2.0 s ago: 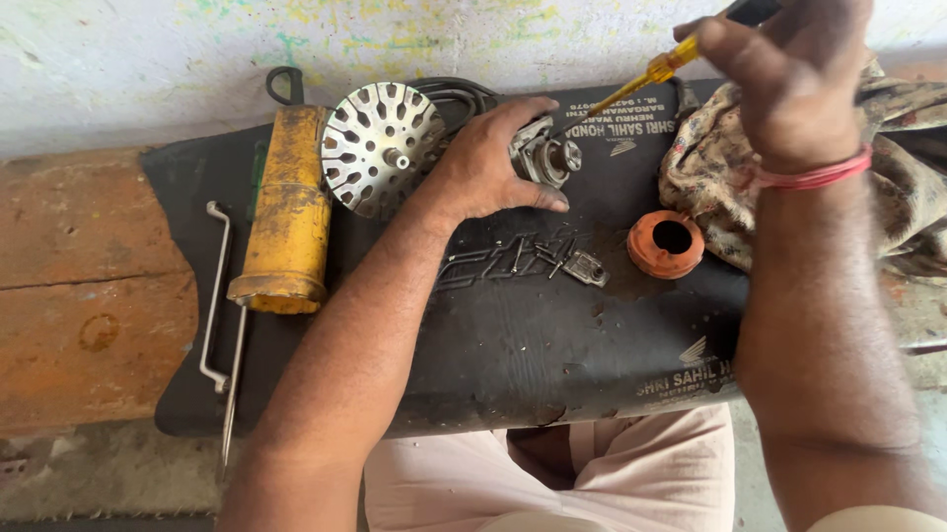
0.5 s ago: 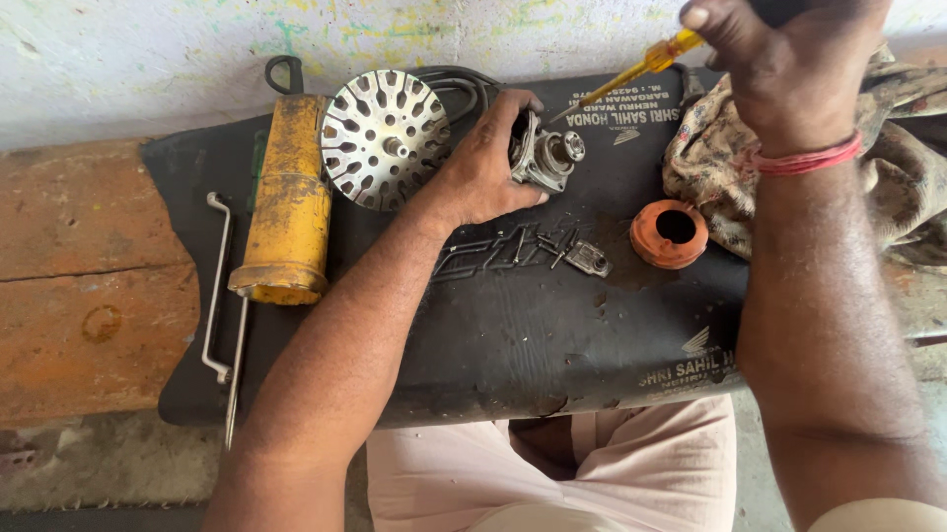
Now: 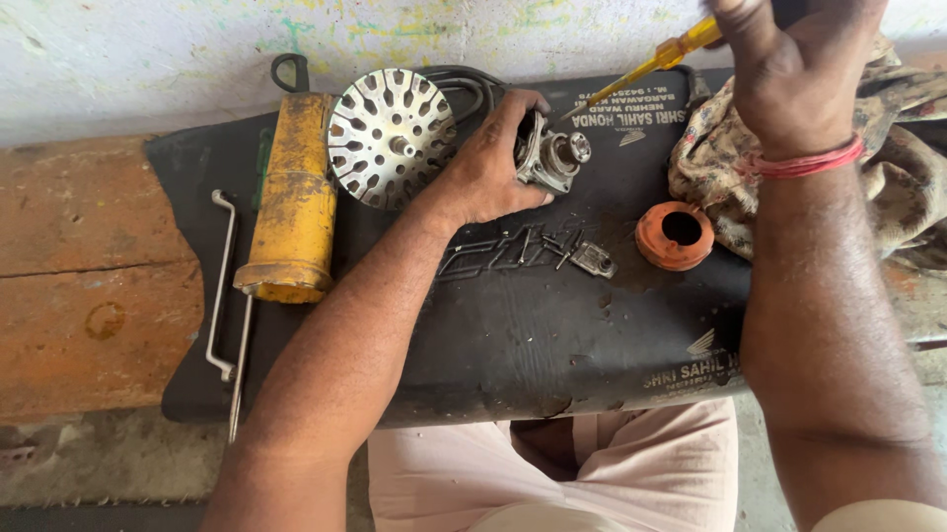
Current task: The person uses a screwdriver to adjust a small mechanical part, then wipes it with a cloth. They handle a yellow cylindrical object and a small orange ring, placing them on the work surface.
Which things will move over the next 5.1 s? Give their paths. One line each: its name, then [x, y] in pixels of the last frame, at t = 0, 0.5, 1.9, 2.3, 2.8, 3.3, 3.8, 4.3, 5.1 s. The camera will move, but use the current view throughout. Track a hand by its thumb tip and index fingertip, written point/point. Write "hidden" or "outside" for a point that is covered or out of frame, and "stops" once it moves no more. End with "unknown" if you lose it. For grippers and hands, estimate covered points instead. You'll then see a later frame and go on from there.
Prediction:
yellow and black screwdriver: [670, 52] [672, 49] [863, 20] [600, 115] [606, 115] [610, 111] [596, 125] [702, 143] [598, 108]
grey metal mechanical part with shaft: [550, 154] [551, 155] [555, 143] [550, 133] [550, 124] [547, 134] [548, 132] [554, 134] [566, 113]
left hand: [551, 196]/[543, 103] [551, 194]/[545, 104] [568, 182]/[557, 90] [520, 109]/[542, 76] [559, 206]/[557, 198] [532, 229]/[552, 228] [544, 243]/[552, 230] [528, 129]/[528, 113] [537, 137]/[535, 132]
right hand: [716, 7]/outside outside [755, 3]/outside [566, 190]/[548, 88] [577, 163]/[566, 85] [582, 172]/[570, 81] [566, 173]/[558, 96] [544, 182]/[572, 111] [552, 170]/[578, 99]

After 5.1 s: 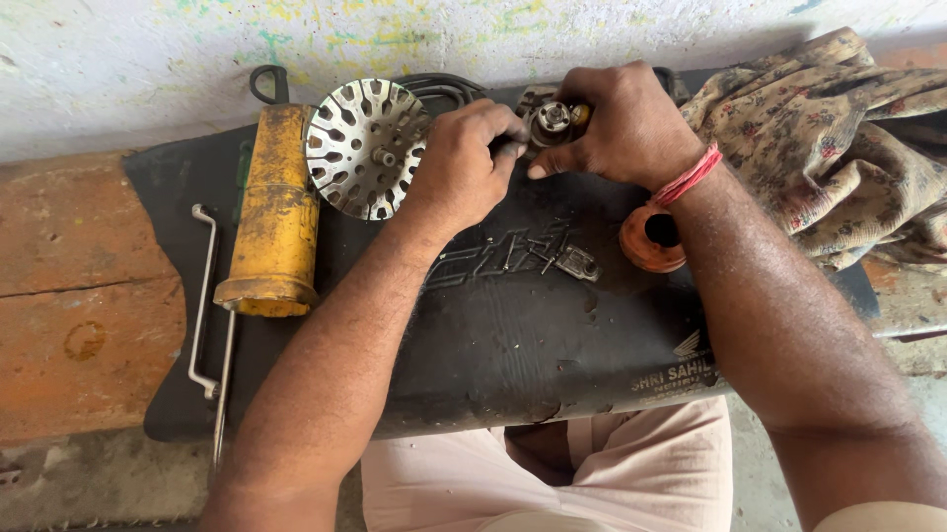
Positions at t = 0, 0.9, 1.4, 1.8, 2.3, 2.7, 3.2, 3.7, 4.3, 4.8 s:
left hand: [520, 144]/[519, 140] [532, 149]/[520, 132] [528, 154]/[515, 116] [523, 151]/[510, 144] [525, 151]/[514, 140] [530, 155]/[509, 144] [530, 154]/[508, 144] [530, 153]/[512, 144] stops

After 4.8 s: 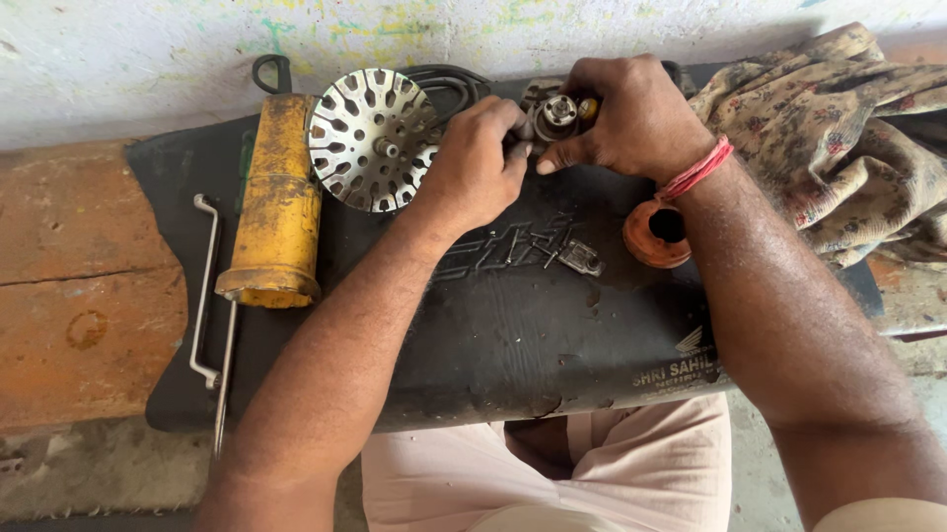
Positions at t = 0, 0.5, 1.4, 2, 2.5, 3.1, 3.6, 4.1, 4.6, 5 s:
yellow and black screwdriver: [589, 108] [586, 110] [590, 111] [613, 88] [652, 55] outside [682, 18] [681, 16] [690, 15] [697, 14]
grey metal mechanical part with shaft: [553, 114] [553, 116] [556, 127] [542, 122] [540, 118] [540, 142] [545, 141] [544, 142] [550, 141] [552, 143]
left hand: [532, 149]/[521, 137] [529, 153]/[516, 139] [580, 193]/[541, 52] [540, 168]/[539, 84] [563, 139]/[529, 84] [558, 175]/[543, 106] [567, 175]/[554, 90] [568, 175]/[553, 105] [569, 177]/[558, 108] [572, 179]/[560, 115]
right hand: [545, 172]/[567, 97] [545, 174]/[567, 100] [556, 162]/[567, 102] [583, 121]/[585, 87] [637, 62]/[657, 50] outside/[780, 6] outside/[758, 4] outside outside outside

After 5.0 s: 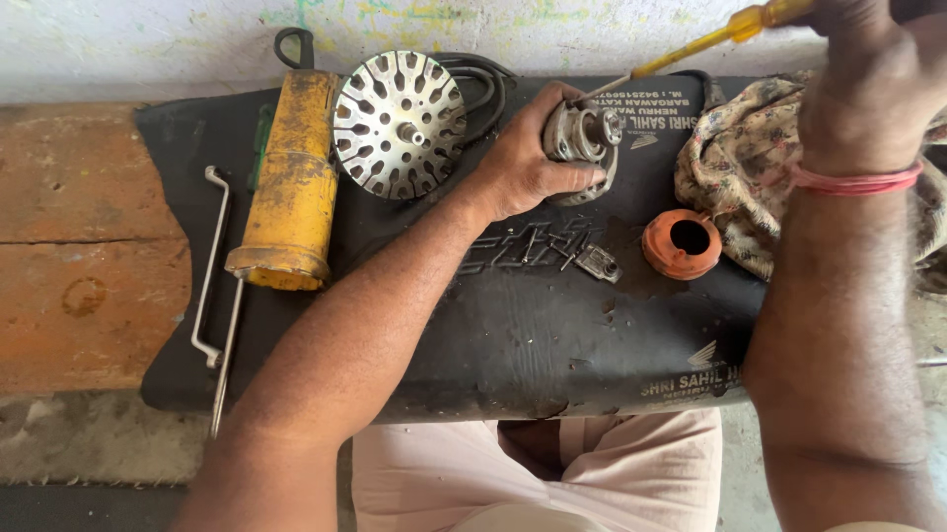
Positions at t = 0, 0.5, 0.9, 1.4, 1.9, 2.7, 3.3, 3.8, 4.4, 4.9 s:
right hand: outside outside outside outside outside [819, 4]/outside outside outside outside outside

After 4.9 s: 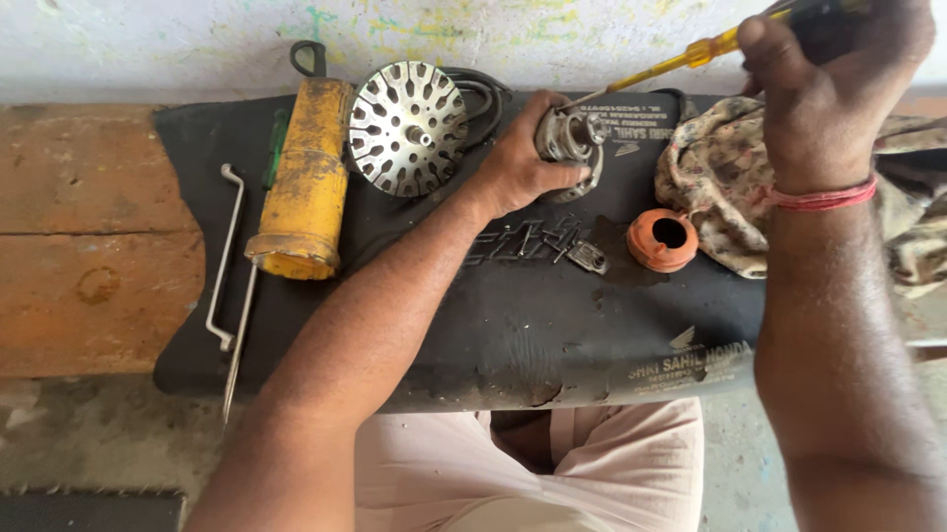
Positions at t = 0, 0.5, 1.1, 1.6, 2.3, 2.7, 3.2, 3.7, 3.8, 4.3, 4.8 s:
yellow and black screwdriver: [707, 50] [778, 38] [673, 123] [670, 125] [670, 123] [666, 127] [670, 134] [649, 160] [644, 158] [643, 156] [661, 163]
grey metal mechanical part with shaft: [570, 143] [549, 136] [541, 143] [543, 145] [548, 147] [559, 141] [565, 145] stops
left hand: [583, 179]/[572, 118] [560, 156]/[556, 97] [544, 121]/[561, 105] [550, 122]/[562, 108] [555, 110]/[552, 125] [534, 83]/[557, 107] [538, 89]/[560, 112] [542, 88]/[562, 112] [540, 88]/[561, 111] stops
right hand: [752, 23]/outside [826, 44]/[842, 41] [724, 117]/[755, 94] [720, 117]/[750, 90] [688, 145]/[696, 110] [745, 119]/[733, 94] [713, 169]/[741, 129] [720, 172]/[734, 130] [715, 165]/[734, 132] [716, 175]/[724, 124] [694, 183]/[744, 160]

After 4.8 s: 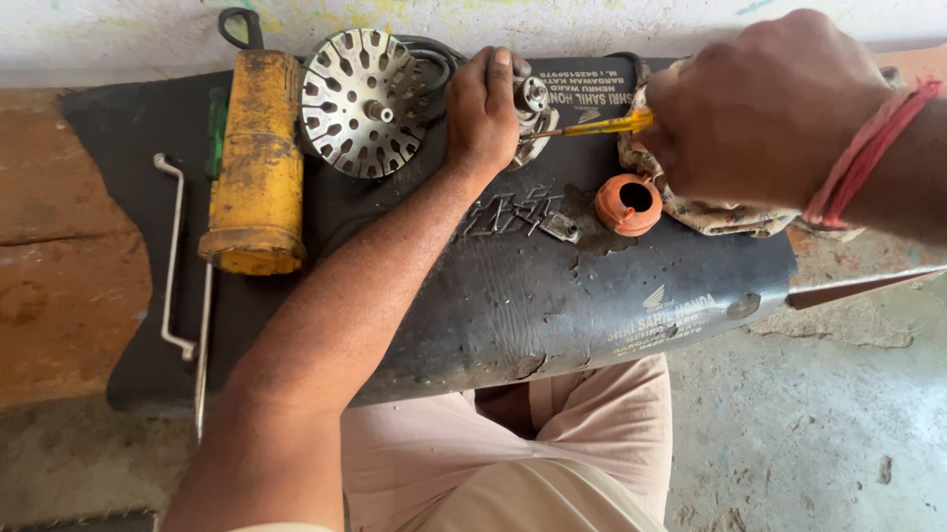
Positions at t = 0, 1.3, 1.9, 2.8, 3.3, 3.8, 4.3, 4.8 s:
yellow and black screwdriver: [638, 123] [687, 57] [677, 55] [675, 69] [680, 89] [692, 96] [689, 93] [676, 92]
grey metal mechanical part with shaft: [534, 114] [548, 121] [548, 121] [547, 127] [550, 134] [557, 138] [554, 126] [549, 122]
left hand: [500, 51]/[520, 75] [534, 82]/[561, 78] [533, 80]/[560, 77] [530, 75]/[548, 91] [534, 84]/[552, 100] [552, 91]/[549, 79] [588, 151]/[547, 92] [573, 145]/[548, 105]
right hand: [671, 140]/[715, 116] [703, 72]/[718, 45] [716, 71]/[716, 42] [745, 65]/[757, 43] [708, 111]/[733, 90] [713, 123]/[740, 77] [719, 121]/[742, 69] [733, 131]/[742, 73]

